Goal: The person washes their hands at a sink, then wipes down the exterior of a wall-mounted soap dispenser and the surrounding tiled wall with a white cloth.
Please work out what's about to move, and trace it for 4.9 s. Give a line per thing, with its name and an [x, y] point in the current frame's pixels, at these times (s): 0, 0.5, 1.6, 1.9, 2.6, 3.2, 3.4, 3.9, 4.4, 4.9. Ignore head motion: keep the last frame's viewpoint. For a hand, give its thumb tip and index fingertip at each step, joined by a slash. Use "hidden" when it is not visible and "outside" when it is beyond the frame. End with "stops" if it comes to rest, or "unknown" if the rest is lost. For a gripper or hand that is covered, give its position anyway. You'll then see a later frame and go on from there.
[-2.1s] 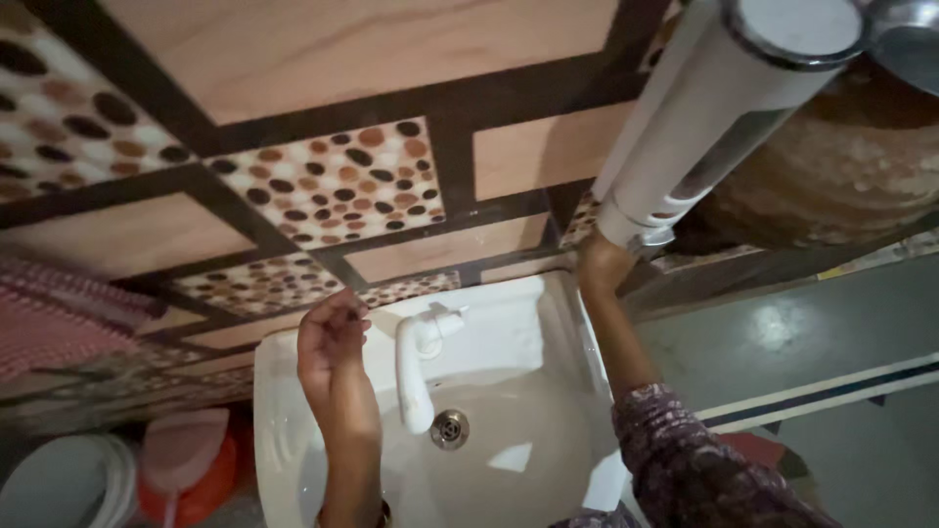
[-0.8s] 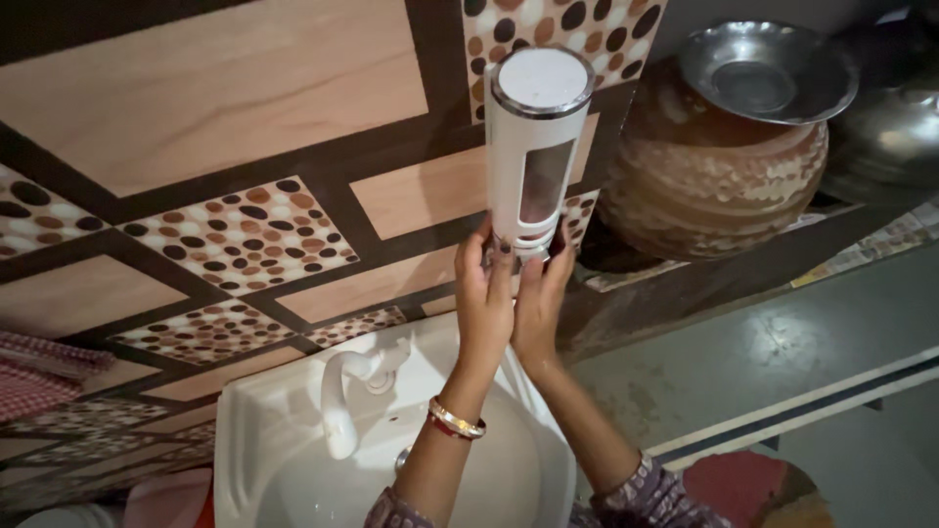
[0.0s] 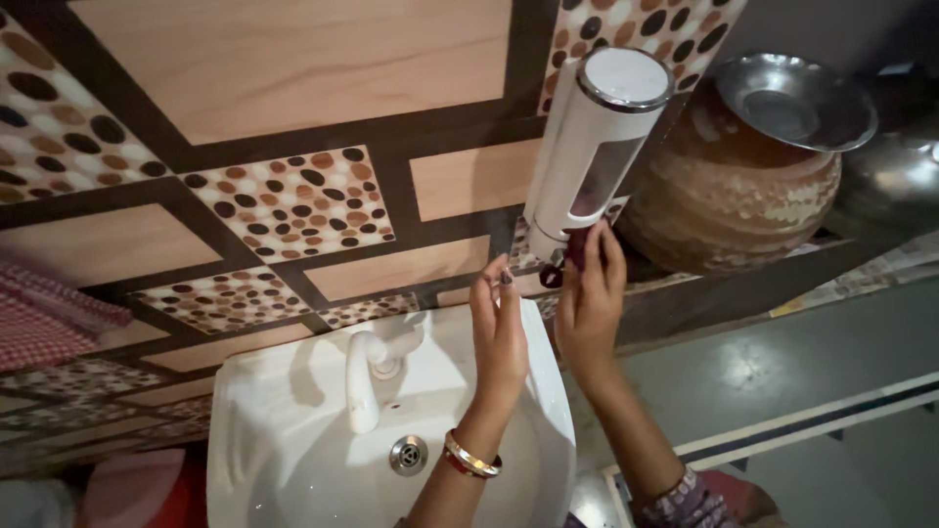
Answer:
small dark maroon cloth: [572, 252] [531, 254] [526, 316] [524, 310] [525, 254] [509, 206] [507, 255] [504, 263] [506, 272] [527, 174]
left hand: [508, 288]/[505, 263] [498, 300]/[492, 275] [507, 288]/[546, 284] [500, 301]/[520, 272] [511, 261]/[510, 239] [500, 221]/[495, 201] [499, 263]/[496, 240] [507, 271]/[500, 253] [486, 274]/[505, 256] [515, 193]/[514, 162]
right hand: [571, 264]/[593, 229] [548, 273]/[541, 257] [528, 334]/[523, 287] [537, 305]/[530, 286] [543, 244]/[604, 178] [544, 242]/[602, 180] [546, 248]/[602, 189] [547, 264]/[596, 209] [547, 268]/[600, 210] [542, 274]/[596, 216]

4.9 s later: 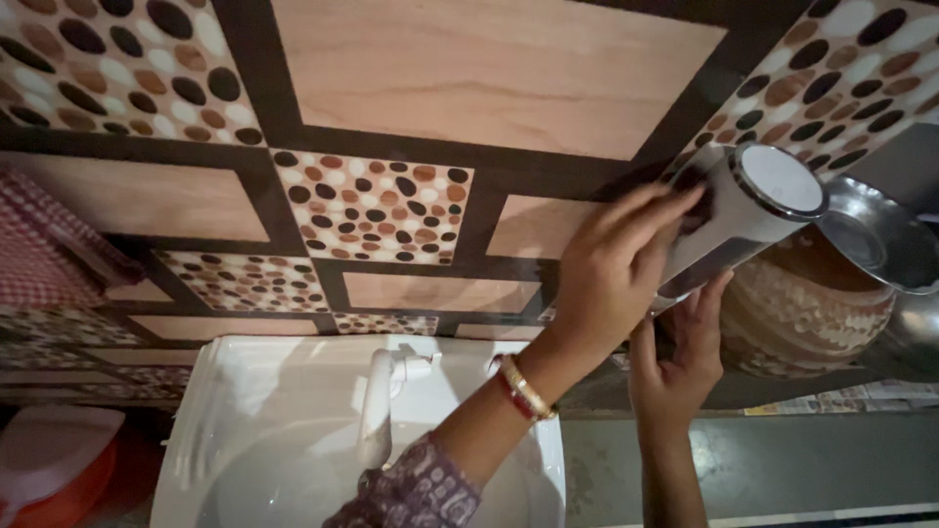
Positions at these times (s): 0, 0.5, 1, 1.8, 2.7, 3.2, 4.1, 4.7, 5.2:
small dark maroon cloth: [693, 205] [659, 189] [593, 266] [768, 262] [783, 99] [805, 90] [805, 88] [701, 223] [776, 108]
left hand: [668, 221]/[684, 189] [641, 235]/[666, 193] [574, 296]/[591, 265] [730, 282]/[756, 237] [680, 228]/[692, 178] [629, 212]/[639, 168] [814, 226]/[736, 109] [799, 207]/[729, 103] [800, 162]/[802, 88]
right hand: [644, 311]/[729, 268] [647, 307]/[738, 269] [652, 304]/[734, 266] [786, 280]/[823, 256] [859, 158]/[781, 101] [857, 194]/[832, 98] [832, 133]/[832, 94] [675, 248]/[674, 231] [760, 159]/[780, 111]

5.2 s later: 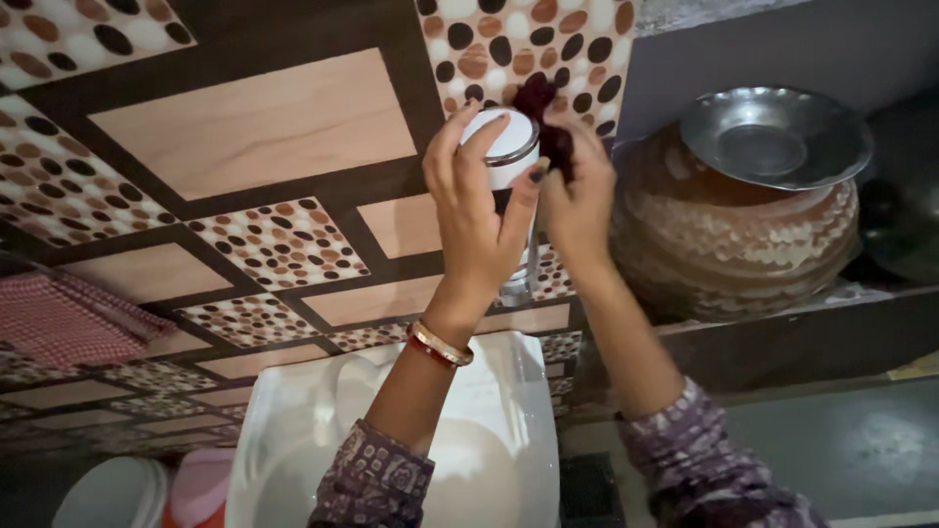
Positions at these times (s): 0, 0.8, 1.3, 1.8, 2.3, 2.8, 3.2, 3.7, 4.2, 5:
small dark maroon cloth: [544, 125] [552, 288] [559, 180] [463, 168] [508, 240] [509, 240] [585, 104] [552, 132] [575, 191] [518, 155]
left hand: [534, 173]/[494, 122] [544, 177]/[498, 132] [543, 185]/[486, 113] [508, 236]/[456, 148] [489, 271]/[496, 225] [531, 237]/[555, 211] [490, 253]/[508, 200] [478, 261]/[490, 212] [443, 280]/[447, 229] [457, 251]/[468, 207]
right hand: [555, 167]/[545, 127] [556, 297]/[556, 276] [552, 232]/[568, 177] [475, 193]/[462, 154] [516, 265]/[527, 223] [539, 251]/[516, 209] [597, 103]/[606, 57] [542, 149]/[552, 133] [546, 245]/[553, 197] [537, 223]/[505, 175]

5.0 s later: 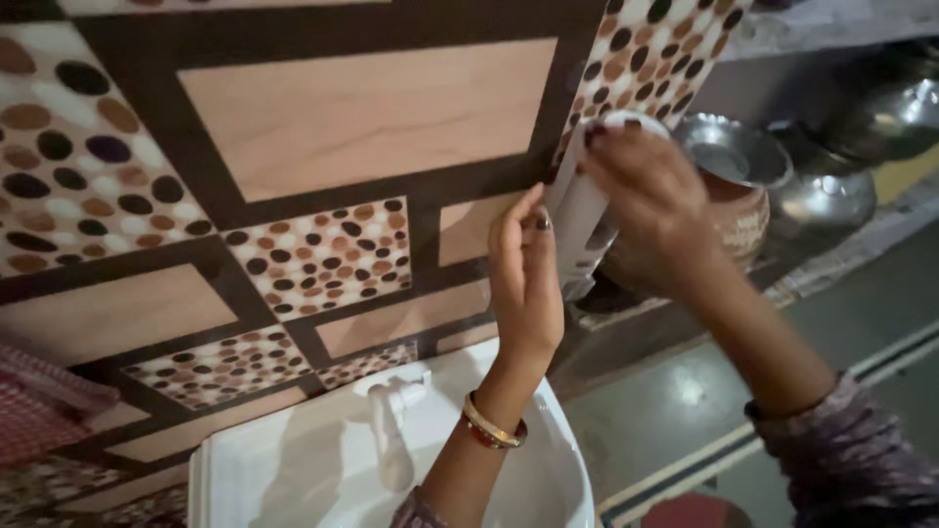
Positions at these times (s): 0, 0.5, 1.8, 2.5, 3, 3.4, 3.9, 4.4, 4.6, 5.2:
small dark maroon cloth: [597, 136] [585, 166] [607, 209] [618, 185] [606, 230] [610, 238] [670, 133] [616, 252] [604, 267] [580, 297]
left hand: [543, 229]/[537, 190] [588, 219]/[545, 171] [630, 212]/[554, 171] [608, 254]/[544, 214] [606, 256]/[550, 211] [615, 267]/[563, 222] [645, 209]/[587, 151] [648, 233]/[571, 179] [624, 257]/[556, 204] [617, 314]/[539, 265]
right hand: [608, 196]/[592, 154] [589, 209]/[573, 199] [610, 226]/[592, 209] [622, 203]/[625, 184] [621, 232]/[615, 226] [625, 247]/[622, 238] [689, 143]/[676, 123] [623, 260]/[609, 226] [616, 256]/[592, 229] [581, 282]/[544, 274]

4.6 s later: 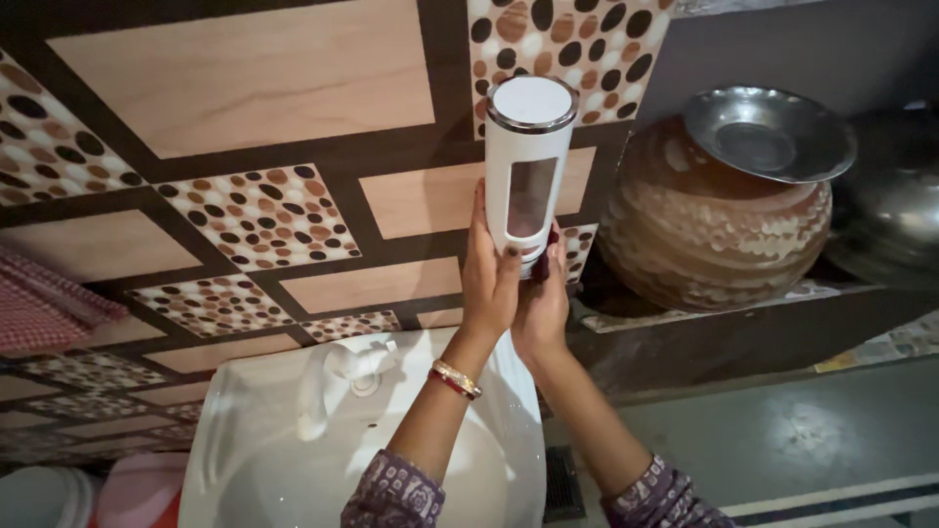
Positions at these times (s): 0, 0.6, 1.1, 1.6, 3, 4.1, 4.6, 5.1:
small dark maroon cloth: [546, 257] [530, 285] [530, 274] [512, 277] [509, 294] [539, 282] [516, 329] [537, 337]
left hand: [514, 247]/[479, 182] [532, 307]/[478, 244] [475, 283]/[520, 276] [477, 278]/[502, 279] [455, 283]/[482, 271] [490, 311]/[490, 289] [501, 325]/[510, 308] [521, 325]/[529, 305]
right hand: [556, 247]/[544, 215] [532, 269]/[498, 256] [537, 279]/[545, 265] [524, 298]/[512, 278] [537, 285]/[513, 276] [553, 302]/[537, 286] [517, 367]/[512, 321] [545, 324]/[539, 307]

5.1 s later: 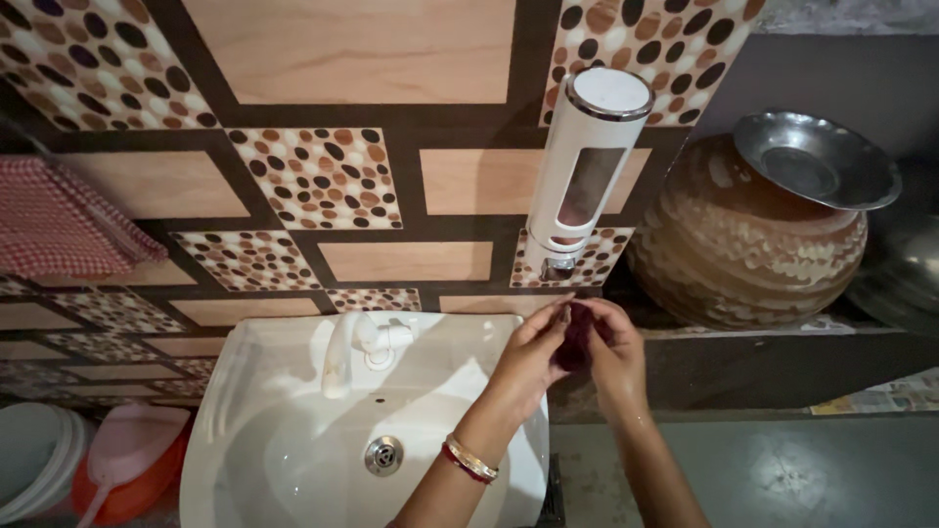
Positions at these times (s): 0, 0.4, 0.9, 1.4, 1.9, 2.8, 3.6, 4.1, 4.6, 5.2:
small dark maroon cloth: [575, 336] [527, 330] [364, 395] [331, 404] hidden hidden [356, 429] hidden hidden hidden
white tap handle: [398, 336] [398, 336] [398, 336] [379, 331] [376, 332] [376, 332] [366, 311] [353, 326] stops
left hand: [562, 322]/[571, 302] [513, 317]/[531, 311] [353, 377]/[359, 373] [319, 358]/[333, 379] [365, 382]/[367, 371] [363, 379]/[394, 378] [355, 387]/[361, 408] [360, 415]/[359, 393] [384, 427]/[365, 400] [345, 447]/[325, 409]
right hand: [585, 324]/[580, 305] [528, 348]/[534, 311] [386, 349]/[394, 316] [362, 338]/[363, 333] [358, 372]/[355, 370] [324, 418]/[329, 405] [379, 321]/[393, 313] [374, 414]/[354, 403] [354, 409]/[346, 426] [311, 415]/[304, 433]

